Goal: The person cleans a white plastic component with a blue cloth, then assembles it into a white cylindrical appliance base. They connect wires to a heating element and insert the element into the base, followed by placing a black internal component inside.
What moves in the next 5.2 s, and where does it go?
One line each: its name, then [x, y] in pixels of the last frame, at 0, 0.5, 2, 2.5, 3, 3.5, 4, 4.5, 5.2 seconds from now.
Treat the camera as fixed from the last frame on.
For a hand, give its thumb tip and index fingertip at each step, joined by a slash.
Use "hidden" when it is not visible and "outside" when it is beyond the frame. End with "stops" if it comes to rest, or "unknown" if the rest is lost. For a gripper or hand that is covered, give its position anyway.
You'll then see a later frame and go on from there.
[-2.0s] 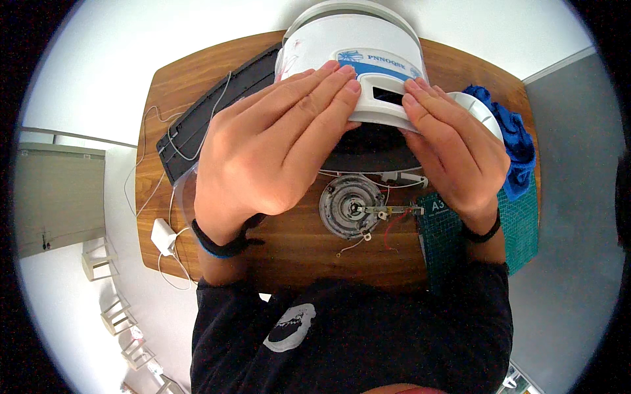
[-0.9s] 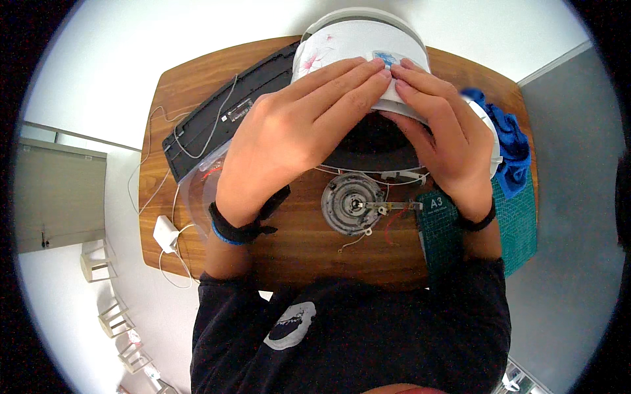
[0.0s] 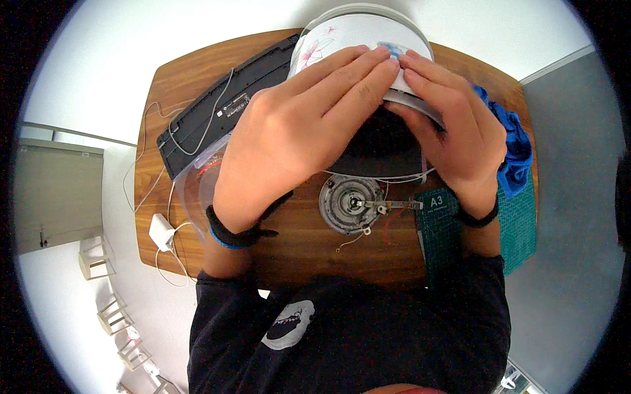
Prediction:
white rice cooker with hinged lid: [363, 87] [367, 90] [372, 88] [373, 90] [374, 106] [373, 108] [357, 105] [360, 102] [352, 79]
left hand: [342, 101]/[395, 61] [342, 107]/[357, 86] [340, 72]/[368, 53] [363, 64]/[400, 40] [334, 64]/[391, 28] [340, 74]/[392, 41] [290, 64]/[346, 18] [285, 77]/[349, 28] [293, 103]/[339, 60]
right hand: [396, 101]/[403, 71] [418, 99]/[402, 69] [422, 92]/[415, 47] [415, 76]/[420, 38] [410, 70]/[406, 37] [414, 84]/[412, 44] [432, 84]/[431, 48] [435, 85]/[423, 43] [415, 103]/[408, 59]

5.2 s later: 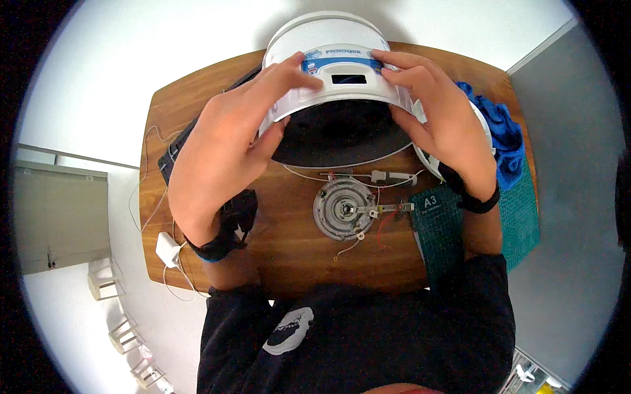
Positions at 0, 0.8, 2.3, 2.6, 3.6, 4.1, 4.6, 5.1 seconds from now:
white rice cooker with hinged lid: [335, 91] [346, 92] [348, 97] [359, 105] stops
left hand: [277, 120]/[312, 77] [309, 119]/[331, 79] [318, 152]/[349, 111] [343, 226]/[369, 199] [322, 217]/[344, 192] [313, 215]/[327, 201] [306, 223]/[329, 201] [305, 223]/[322, 205]
right hand: [394, 107]/[379, 66] [443, 135]/[435, 94] [440, 139]/[426, 125] [426, 168]/[426, 149] [414, 214]/[392, 190] [410, 193]/[401, 179] [397, 196]/[382, 181] [382, 223]/[371, 206]

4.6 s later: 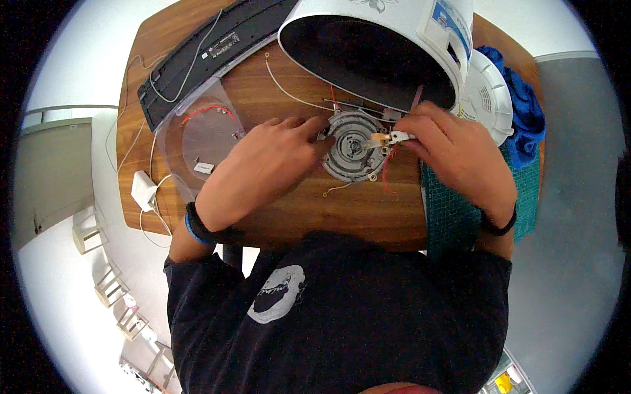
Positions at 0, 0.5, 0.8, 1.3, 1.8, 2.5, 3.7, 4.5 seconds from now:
white rice cooker with hinged lid: [380, 39] [380, 39] [380, 39] [380, 39] [389, 20] [370, 35] [377, 28] [384, 26]
round metal heating plate with lever: [353, 146] [350, 148] [350, 148] [372, 159] stops
left hand: [300, 162]/[329, 139] [298, 162]/[321, 143] [303, 159]/[314, 151] [370, 24]/outside [345, 43]/[383, 11] [294, 105]/outside [329, 74]/[335, 27] [322, 84]/[334, 51]
right hand: [411, 145]/[399, 125] [389, 172]/[382, 152] [388, 166]/[387, 138] [487, 75]/[489, 58] [453, 1]/outside [453, 1]/[433, 11] [460, 46]/outside [550, 46]/[563, 31]

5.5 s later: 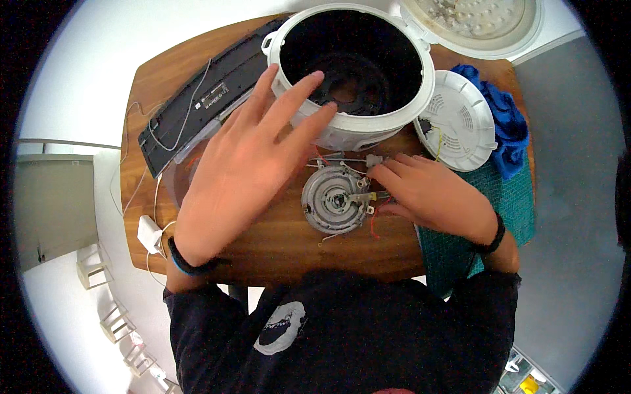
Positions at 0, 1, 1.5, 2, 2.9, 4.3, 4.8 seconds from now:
round metal heating plate with lever: [335, 200] [356, 210] [330, 86] [332, 42] [358, 66] [348, 64] [357, 73]
left hand: [290, 151]/[327, 109] [326, 275]/[348, 178] [273, 99]/[318, 50] [278, 31]/[329, 5] [338, 52]/[366, 25] [321, 82]/[320, 53] [305, 124]/[295, 80]
right hand: [385, 209]/[379, 178] [430, 159]/[426, 154] [449, 49]/[431, 57] [380, 64]/[371, 24] [367, 81]/[361, 45] [374, 86]/[379, 63] [384, 87]/[361, 45]

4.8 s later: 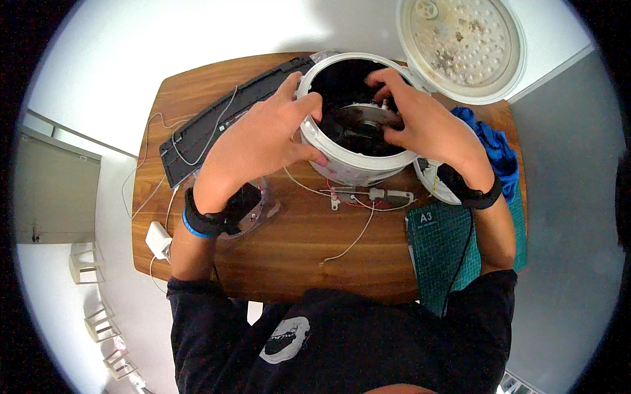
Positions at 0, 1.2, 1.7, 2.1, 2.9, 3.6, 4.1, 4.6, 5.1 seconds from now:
white rice cooker with hinged lid: [361, 116] [366, 126] [363, 128] [363, 126] [363, 125] [362, 127] [364, 131] [366, 137] [371, 136]
round metal heating plate with lever: [365, 118] [377, 130] [378, 144] [382, 147] [390, 154] [392, 158] [391, 163] [384, 171] [382, 165]
left hand: [319, 157]/[314, 119] [320, 170]/[321, 129] [323, 174]/[325, 129] [327, 175]/[325, 131] [331, 176]/[332, 127] [325, 171]/[323, 131] [318, 174]/[322, 133] [321, 179]/[322, 134] [327, 179]/[323, 138]
right hand: [386, 130]/[370, 92] [395, 142]/[377, 113] [396, 157]/[374, 135] [362, 127]/[361, 112] [369, 125]/[359, 116] [365, 120]/[359, 110] [374, 128]/[372, 120] [367, 129]/[364, 125] [379, 136]/[369, 121]

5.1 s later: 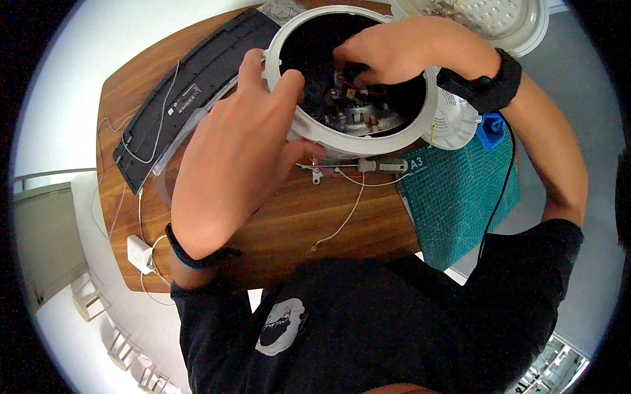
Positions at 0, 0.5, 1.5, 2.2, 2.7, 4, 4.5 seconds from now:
white rice cooker with hinged lid: [351, 83] [352, 83] [350, 82] [350, 81] [349, 80] [349, 79] [365, 80]
round metal heating plate with lever: [363, 114] [367, 113] [367, 113] [365, 115] [364, 110] [378, 95] [379, 97]
left hand: [303, 144]/[290, 95] [310, 145]/[294, 94] [311, 142]/[296, 90] [309, 141]/[295, 90] [311, 142]/[295, 91] [307, 140]/[300, 82] [325, 157]/[322, 94]
right hand: [355, 81]/[340, 66] [359, 84]/[341, 72] [408, 121]/[354, 112] [393, 136]/[352, 123] [392, 125]/[355, 105] [401, 69]/[379, 69] [371, 65]/[366, 60]

